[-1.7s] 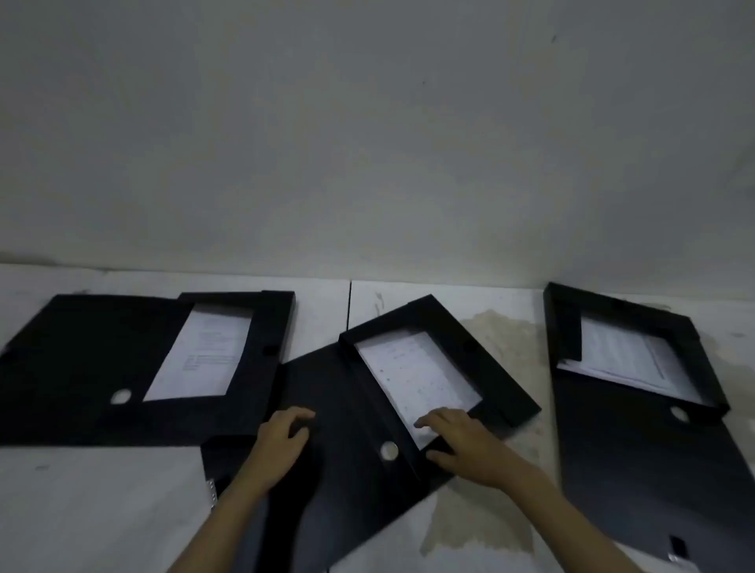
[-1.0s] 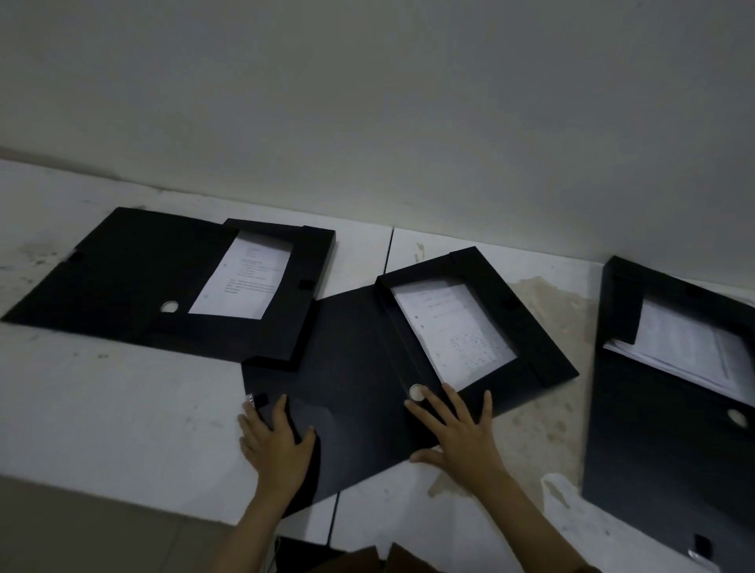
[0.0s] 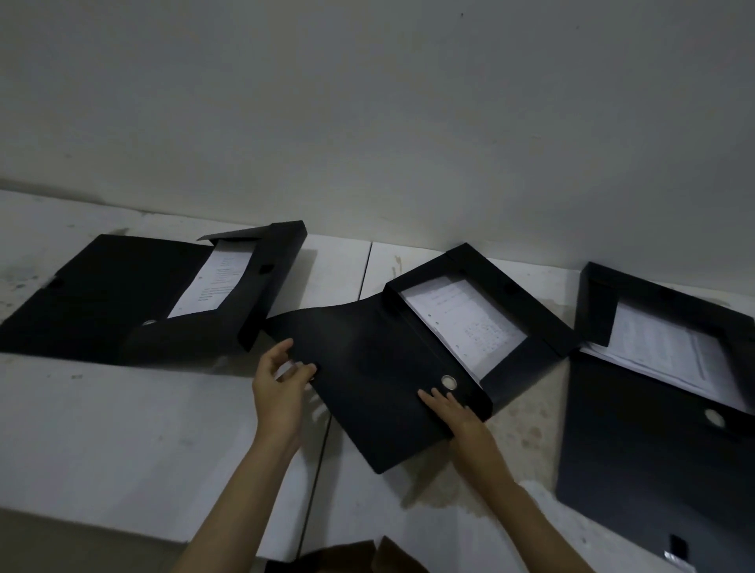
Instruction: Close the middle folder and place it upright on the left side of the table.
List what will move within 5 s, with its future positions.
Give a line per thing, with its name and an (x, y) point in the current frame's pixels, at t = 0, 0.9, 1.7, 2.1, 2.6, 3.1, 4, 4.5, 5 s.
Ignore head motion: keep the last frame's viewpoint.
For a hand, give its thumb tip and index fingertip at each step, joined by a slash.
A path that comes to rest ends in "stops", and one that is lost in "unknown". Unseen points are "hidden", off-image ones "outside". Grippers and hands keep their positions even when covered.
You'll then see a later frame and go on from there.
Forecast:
black box folder with white label: (419, 348) (467, 341) (418, 364) (417, 362) (411, 364) (227, 288) outside outside outside
left hand: (311, 362)/(294, 335) (434, 380)/(440, 348) (397, 379)/(385, 339) (410, 379)/(388, 338) (374, 366)/(344, 336) (87, 293)/(76, 289) outside outside outside
right hand: (457, 429)/(423, 385) (544, 361)/(567, 332) (478, 406)/(493, 380) (457, 372)/(484, 346) (461, 374)/(481, 351) (255, 303)/(267, 268) outside outside outside

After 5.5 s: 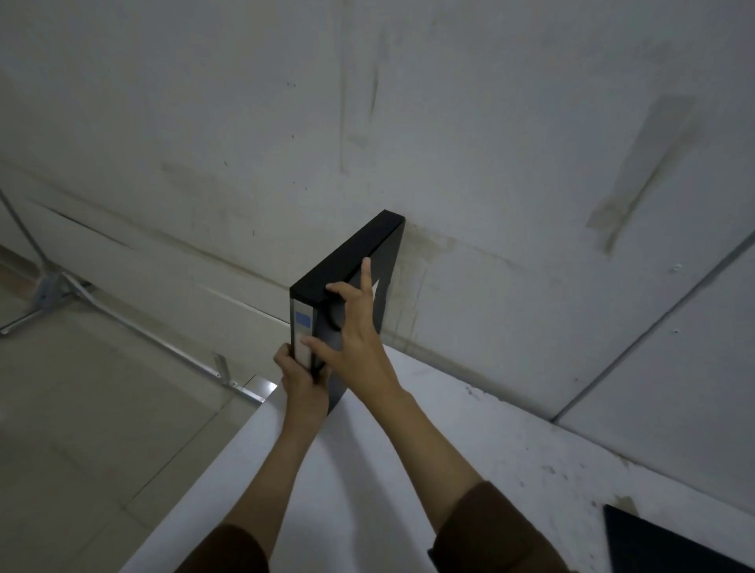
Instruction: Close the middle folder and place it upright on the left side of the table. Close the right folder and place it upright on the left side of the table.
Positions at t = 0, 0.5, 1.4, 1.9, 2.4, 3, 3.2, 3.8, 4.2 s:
black box folder with white label: (345, 325) (354, 299) (346, 310) stops
black box folder with white label: (655, 547) (655, 547) (655, 547) outside outside outside outside outside outside

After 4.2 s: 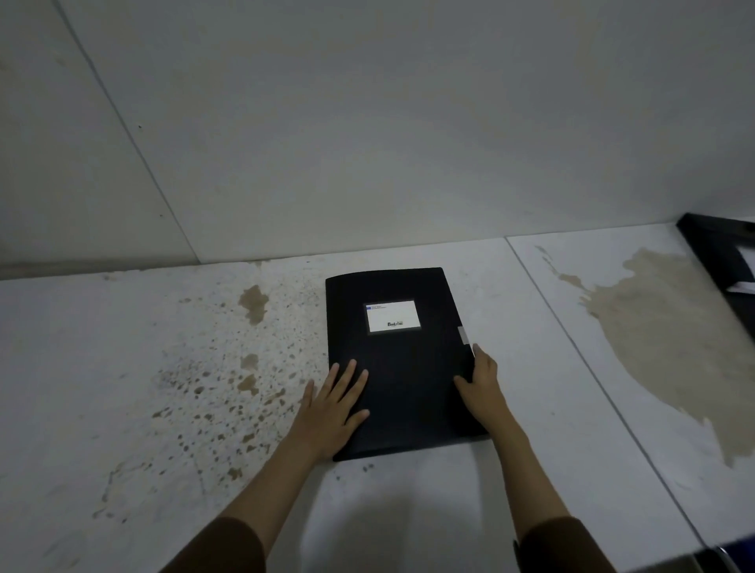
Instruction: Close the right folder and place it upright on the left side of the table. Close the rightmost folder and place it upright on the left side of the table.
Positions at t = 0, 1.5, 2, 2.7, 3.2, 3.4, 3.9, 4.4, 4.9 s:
black box folder with white label: (401, 364) (302, 343) (41, 305) outside outside (5, 251) (20, 242) (5, 238) outside
left hand: (365, 408)/(361, 367) (222, 375)/(165, 363) outside outside outside outside outside outside (91, 383)/(112, 355)
right hand: (457, 380)/(470, 352) (323, 335)/(357, 320) outside outside outside outside outside outside (76, 394)/(87, 368)

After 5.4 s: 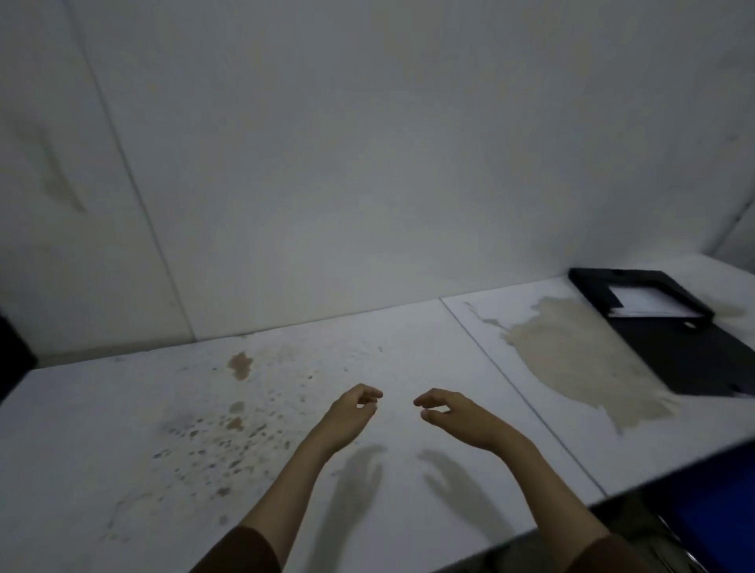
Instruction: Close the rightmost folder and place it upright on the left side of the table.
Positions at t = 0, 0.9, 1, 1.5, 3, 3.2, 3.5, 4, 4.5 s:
black box folder with white label: (667, 328) (667, 328) (667, 328) (670, 329) (645, 350) (622, 348) (586, 361) (585, 357) (604, 354)
left hand: (371, 402)/(381, 395) (537, 361)/(542, 362) (551, 363)/(556, 363) (588, 380)/(578, 365) (612, 371)/(620, 375) (565, 347)/(568, 350) (558, 337)/(541, 338) (544, 324)/(547, 319) (619, 326)/(614, 304)
right hand: (420, 412)/(411, 407) (611, 381)/(605, 370) (631, 382)/(624, 369) (670, 381)/(663, 359) (618, 380)/(602, 361) (616, 363)/(602, 353) (609, 384)/(597, 369) (590, 386)/(571, 382) (635, 292)/(617, 281)

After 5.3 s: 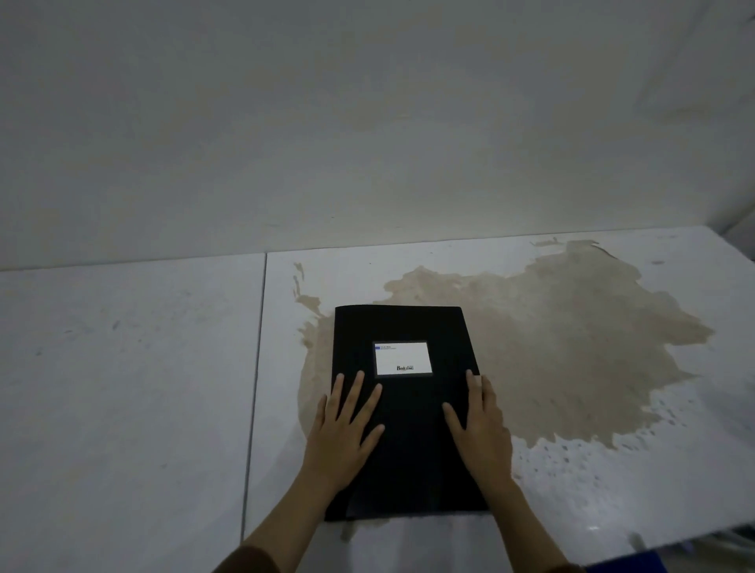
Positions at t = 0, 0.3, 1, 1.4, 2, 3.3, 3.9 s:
black box folder with white label: (405, 411) (404, 410) (346, 409) (49, 453) outside outside outside
left hand: (380, 423)/(372, 380) (381, 422)/(374, 380) (292, 413)/(259, 377) outside outside outside outside
right hand: (446, 405)/(472, 371) (444, 403)/(471, 369) (381, 399)/(410, 365) (104, 421)/(147, 361) outside outside outside

